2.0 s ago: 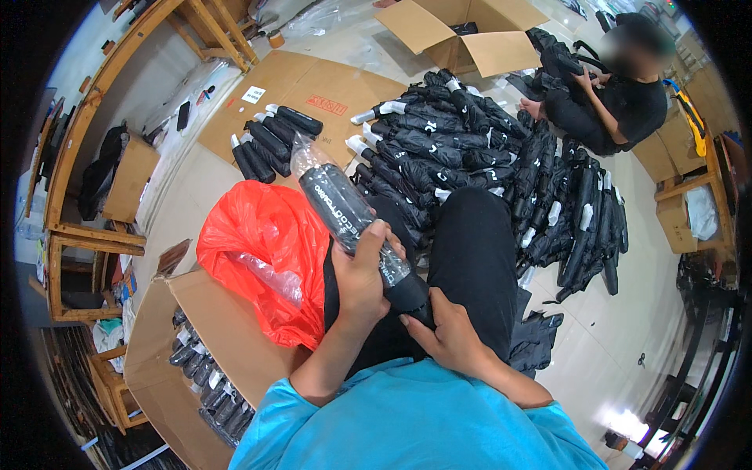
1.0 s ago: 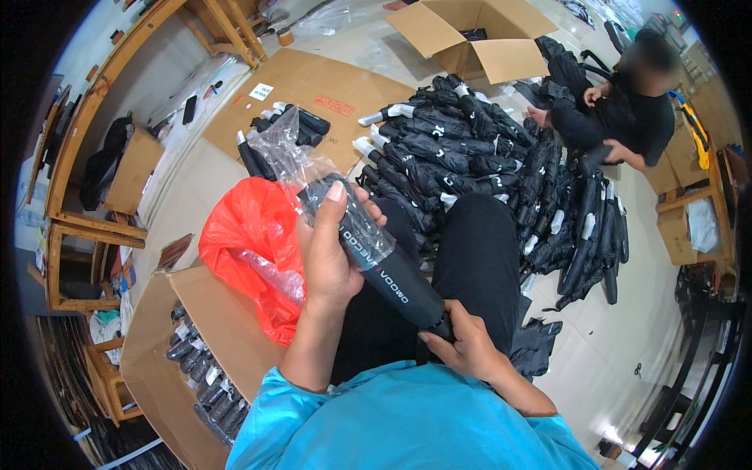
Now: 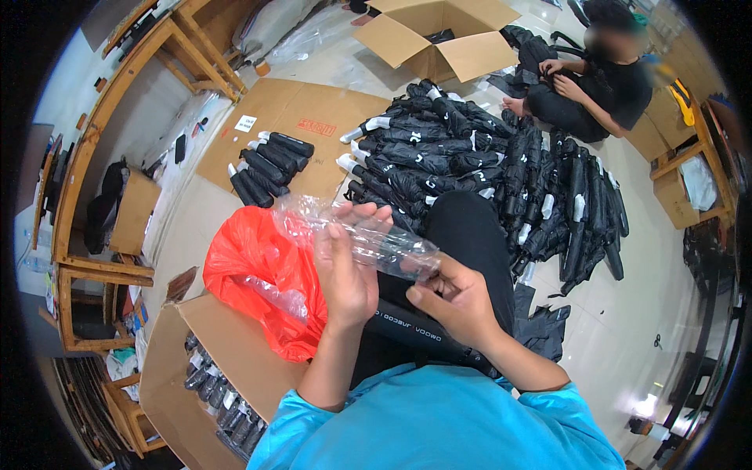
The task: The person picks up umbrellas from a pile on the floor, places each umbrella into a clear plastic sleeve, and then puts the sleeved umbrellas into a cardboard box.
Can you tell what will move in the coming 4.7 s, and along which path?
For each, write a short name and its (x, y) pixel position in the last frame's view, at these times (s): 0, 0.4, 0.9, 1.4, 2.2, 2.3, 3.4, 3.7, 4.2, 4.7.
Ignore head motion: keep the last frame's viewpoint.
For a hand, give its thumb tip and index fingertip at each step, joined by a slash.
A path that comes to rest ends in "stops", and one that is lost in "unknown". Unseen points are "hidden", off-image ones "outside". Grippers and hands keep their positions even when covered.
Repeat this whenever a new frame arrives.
clear plastic sleeve: (356, 239) (354, 239) (348, 240) (360, 246) (344, 238) (341, 236) (342, 228) (338, 229) (329, 228) (323, 232)
left hand: (328, 226)/(347, 205) (328, 222)/(345, 211) (316, 219)/(330, 214) (345, 220)/(362, 223) (319, 207)/(328, 214) (323, 209)/(330, 215) (329, 226)/(337, 221) (329, 234)/(336, 228) (307, 231)/(321, 229) (303, 232)/(314, 229)
right hand: (410, 294)/(409, 267) (415, 277)/(418, 259) (417, 285)/(427, 279) (423, 295)/(402, 268) (412, 292)/(415, 275) (411, 291)/(409, 277) (415, 266)/(424, 224) (404, 253)/(404, 239) (402, 268)/(403, 262) (414, 260)/(403, 244)

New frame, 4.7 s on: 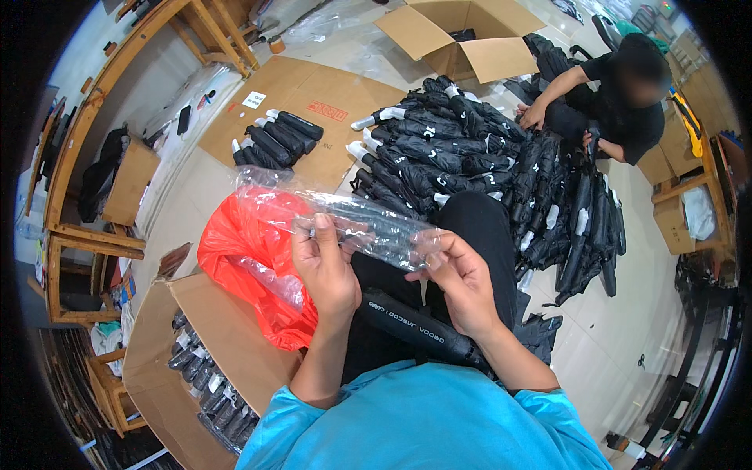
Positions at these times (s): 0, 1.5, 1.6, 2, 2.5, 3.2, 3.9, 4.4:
black folded umbrella with black handle: (421, 329) (426, 298) stops
clear plastic sleeve: (338, 220) (303, 208) (303, 208) (305, 213) (301, 213) (315, 210) (332, 199) (321, 203)
left hand: (317, 218)/(329, 216) (314, 209)/(334, 192) (315, 209)/(335, 192) (312, 211)/(332, 193) (333, 218)/(340, 199) (344, 219)/(357, 202) (373, 228)/(372, 210) (380, 243)/(387, 235)
right hand: (430, 258)/(420, 241) (427, 343)/(425, 302) (425, 344)/(423, 303) (426, 345)/(419, 303) (429, 341)/(424, 304) (429, 338)/(425, 298) (431, 331)/(431, 291) (431, 328)/(436, 290)

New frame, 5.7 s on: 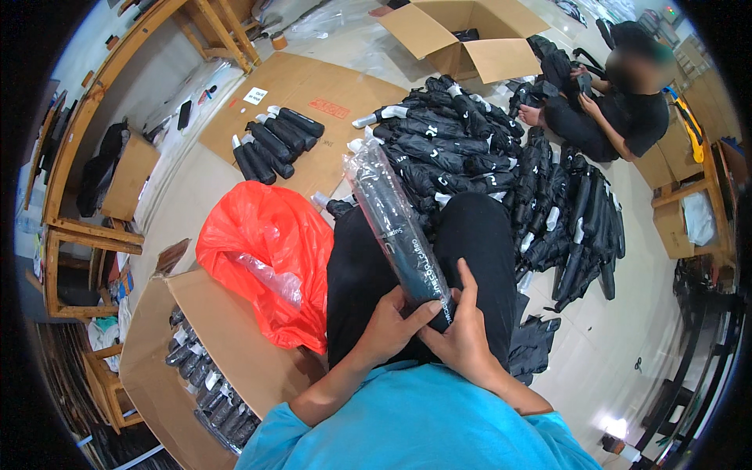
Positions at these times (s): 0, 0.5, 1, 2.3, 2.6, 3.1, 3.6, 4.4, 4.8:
black folded umbrella with black handle: (417, 270) (408, 271) (380, 253) (172, 367) (187, 380) (206, 370) (208, 370) hidden hidden
clear plastic sleeve: (395, 223) (389, 227) (375, 242) (161, 374) (178, 386) (205, 371) (207, 371) hidden hidden
sleeved black umbrella with white handle: hidden hidden hidden (189, 363) (189, 363) (189, 363) (189, 363) (176, 353) (175, 365)
left hand: (437, 303)/(437, 286) (427, 310)/(433, 289) (393, 268)/(385, 230) (170, 360)/(178, 349) (175, 377)/(178, 383) (204, 382)/(199, 368) (208, 380)/(201, 362) (190, 359)/(183, 344) (180, 372)/(172, 366)
right hand: (419, 325)/(460, 265) (419, 339)/(426, 313) (405, 328)/(440, 262) (365, 273)/(361, 257) (422, 272)/(420, 267) (449, 264)/(450, 262) (458, 267)/(459, 265) (499, 251)/(500, 252) (498, 244)/(499, 247)

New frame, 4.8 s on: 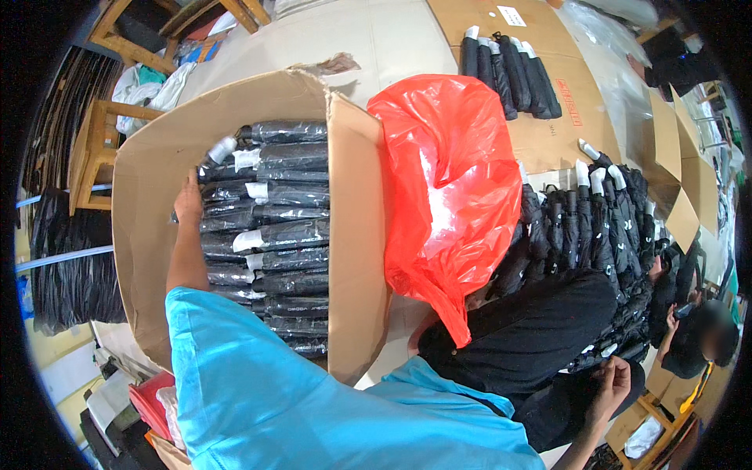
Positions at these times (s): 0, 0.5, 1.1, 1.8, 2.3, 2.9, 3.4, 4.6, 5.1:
sleeved black umbrella with white handle: (200, 179) (201, 183) (222, 178) (223, 177) (217, 176) (217, 176) (217, 176) (217, 176) hidden
left hand: (197, 185)/(193, 172) (188, 167)/(194, 178) (217, 163)/(222, 164) (220, 173)/(211, 163) (254, 203)/(253, 199) (244, 199)/(240, 189) (230, 213)/(220, 210) (227, 262)/(211, 267) (176, 204)/(161, 207)
right hand: (613, 361)/(610, 361) (617, 350)/(614, 349) (610, 369)/(606, 368) (612, 344)/(608, 344) (609, 334)/(606, 334) (602, 327)/(601, 326) (602, 324)/(601, 322) (587, 340)/(588, 333) (601, 374)/(600, 371)

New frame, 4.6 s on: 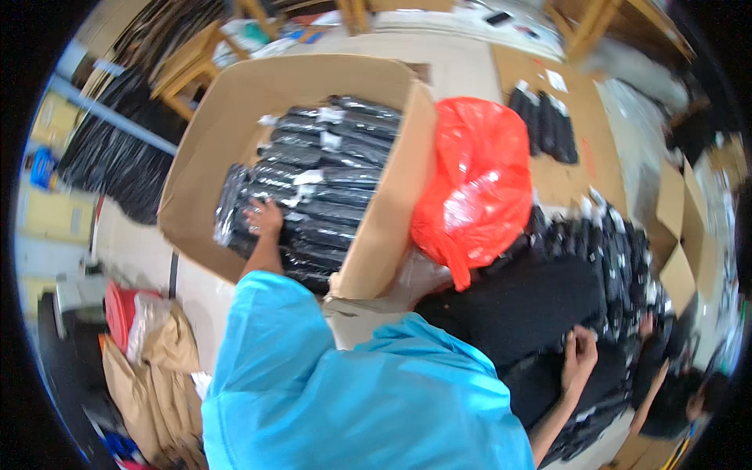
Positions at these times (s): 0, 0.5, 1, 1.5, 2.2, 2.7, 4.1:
black folded umbrella with white-wrapped handle: hidden (563, 423) (563, 423) (566, 422) (537, 427) (575, 430) (629, 346)
left hand: (269, 199)/(252, 200) (262, 124)/(245, 123) (491, 244)/(504, 225) (462, 243)/(468, 227) (445, 190)/(444, 182) (442, 206)/(436, 206) (572, 238)/(573, 236)
right hand: (572, 335)/(573, 331) (580, 400)/(579, 398) (534, 388)/(528, 396) (555, 408)/(551, 424) (537, 421)/(536, 426) (567, 441)/(572, 419) (600, 360)/(596, 332)

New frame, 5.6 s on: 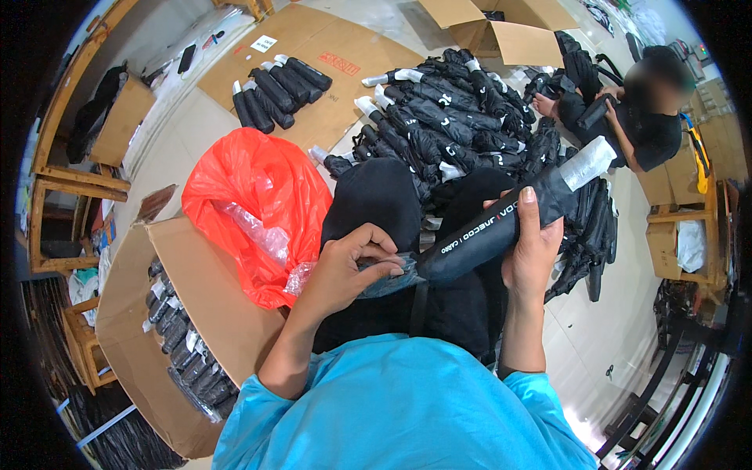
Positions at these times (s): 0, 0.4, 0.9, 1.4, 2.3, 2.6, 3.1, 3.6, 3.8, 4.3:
black folded umbrella with white-wrapped handle: (508, 219) (509, 218) (505, 215) (495, 211) (428, 217) (413, 215) (302, 270) (289, 304) (277, 296) (298, 326)
clear plastic sleeve: (358, 277) (354, 281) (353, 290) (369, 305) (369, 287) (369, 276) (311, 291) (294, 320) (289, 312) (301, 337)
left hand: (393, 267)/(389, 251) (398, 269)/(390, 253) (402, 273)/(393, 251) (424, 291)/(409, 245) (409, 268)/(381, 210) (410, 281)/(398, 236) (340, 295)/(304, 254) (314, 316)/(288, 273) (303, 318)/(277, 265) (338, 348)/(312, 280)
right hand: (531, 190)/(525, 192) (522, 190)/(523, 191) (519, 189)/(518, 190) (502, 181)/(500, 183) (421, 188)/(430, 178) (449, 153)/(426, 150) (287, 266)/(284, 217) (241, 268)/(242, 222) (242, 285)/(245, 213) (279, 348)/(272, 316)

